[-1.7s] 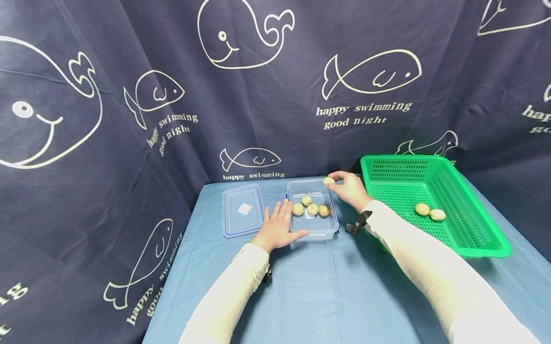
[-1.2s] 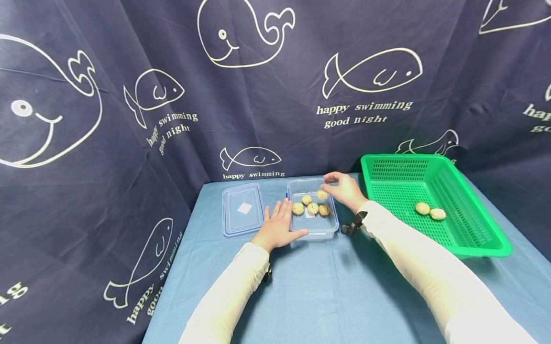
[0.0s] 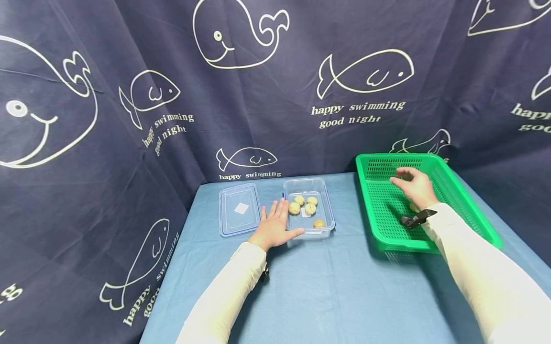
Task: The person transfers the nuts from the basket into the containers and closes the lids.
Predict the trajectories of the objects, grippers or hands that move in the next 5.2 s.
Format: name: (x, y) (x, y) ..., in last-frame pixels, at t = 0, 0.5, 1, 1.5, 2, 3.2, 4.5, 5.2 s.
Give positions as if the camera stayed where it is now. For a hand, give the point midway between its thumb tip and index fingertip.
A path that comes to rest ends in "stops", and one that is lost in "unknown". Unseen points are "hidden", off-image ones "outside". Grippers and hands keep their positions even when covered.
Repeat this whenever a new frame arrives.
round tan nut: (414, 206) (414, 206) (414, 206) (415, 206) (413, 203) (370, 178) (325, 191) (318, 210)
right hand: (399, 173) (412, 178) (419, 187) (421, 200) (420, 202) (374, 177) (329, 190) (366, 175)

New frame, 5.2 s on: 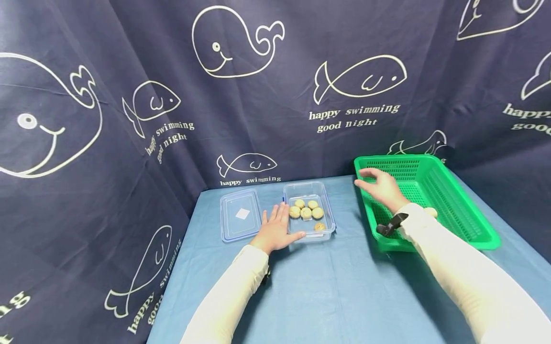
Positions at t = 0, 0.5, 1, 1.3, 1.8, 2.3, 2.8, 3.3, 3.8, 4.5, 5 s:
pale oval nut: (431, 212) (431, 212) (431, 212) (431, 212) (426, 212) (422, 207) (400, 192) (373, 182) (346, 184) (321, 195) (313, 203)
right hand: (363, 177) (408, 180) (428, 186) (428, 193) (429, 207) (429, 209) (403, 192) (377, 182) (349, 184) (325, 196) (317, 203)

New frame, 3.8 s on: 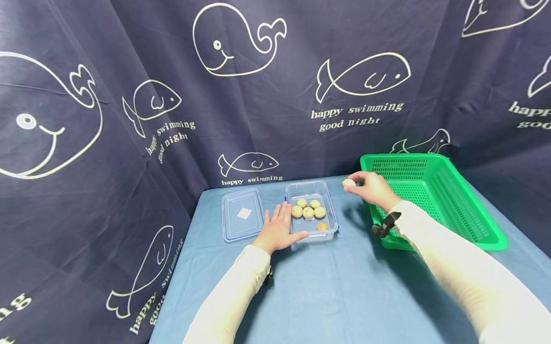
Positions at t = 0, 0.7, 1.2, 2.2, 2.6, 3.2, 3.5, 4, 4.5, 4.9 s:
pale oval nut: (349, 183) (323, 194) (316, 203) (298, 218) stops
right hand: (352, 184) (327, 195) (320, 202) (331, 211) (332, 210) (325, 200) (302, 188) (270, 193) stops

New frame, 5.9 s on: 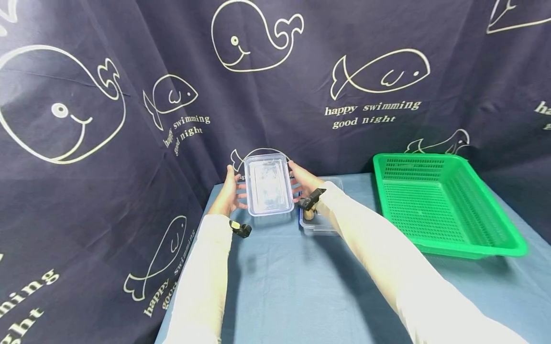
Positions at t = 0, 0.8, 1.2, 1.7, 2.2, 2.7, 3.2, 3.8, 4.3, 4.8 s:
clear plastic lid: (269, 184) (284, 173) (291, 172) (293, 169) (298, 154) (304, 152) (305, 157) (311, 165) (319, 181) (324, 190)
left hand: (240, 171) (257, 161) (264, 159) (266, 156) (270, 151) (280, 153) (290, 159) (295, 167) (303, 185) (308, 198)
right hand: (293, 168) (310, 154) (319, 154) (323, 151) (331, 141) (336, 142) (333, 155) (333, 166) (338, 183) (341, 197)

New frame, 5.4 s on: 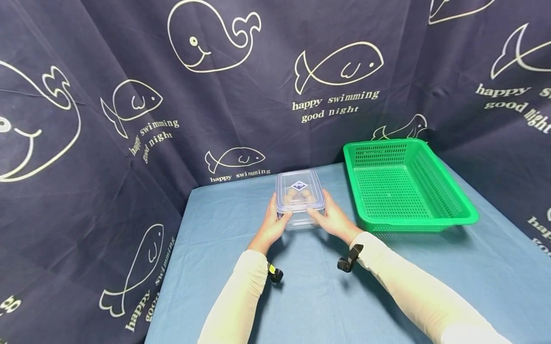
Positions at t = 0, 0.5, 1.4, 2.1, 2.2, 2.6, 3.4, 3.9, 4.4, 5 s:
left hand: (287, 203) (289, 210) (290, 192) (291, 191) (290, 191) (283, 194) (285, 202) (283, 200) (283, 196) (284, 193)
right hand: (317, 199) (319, 207) (317, 188) unknown

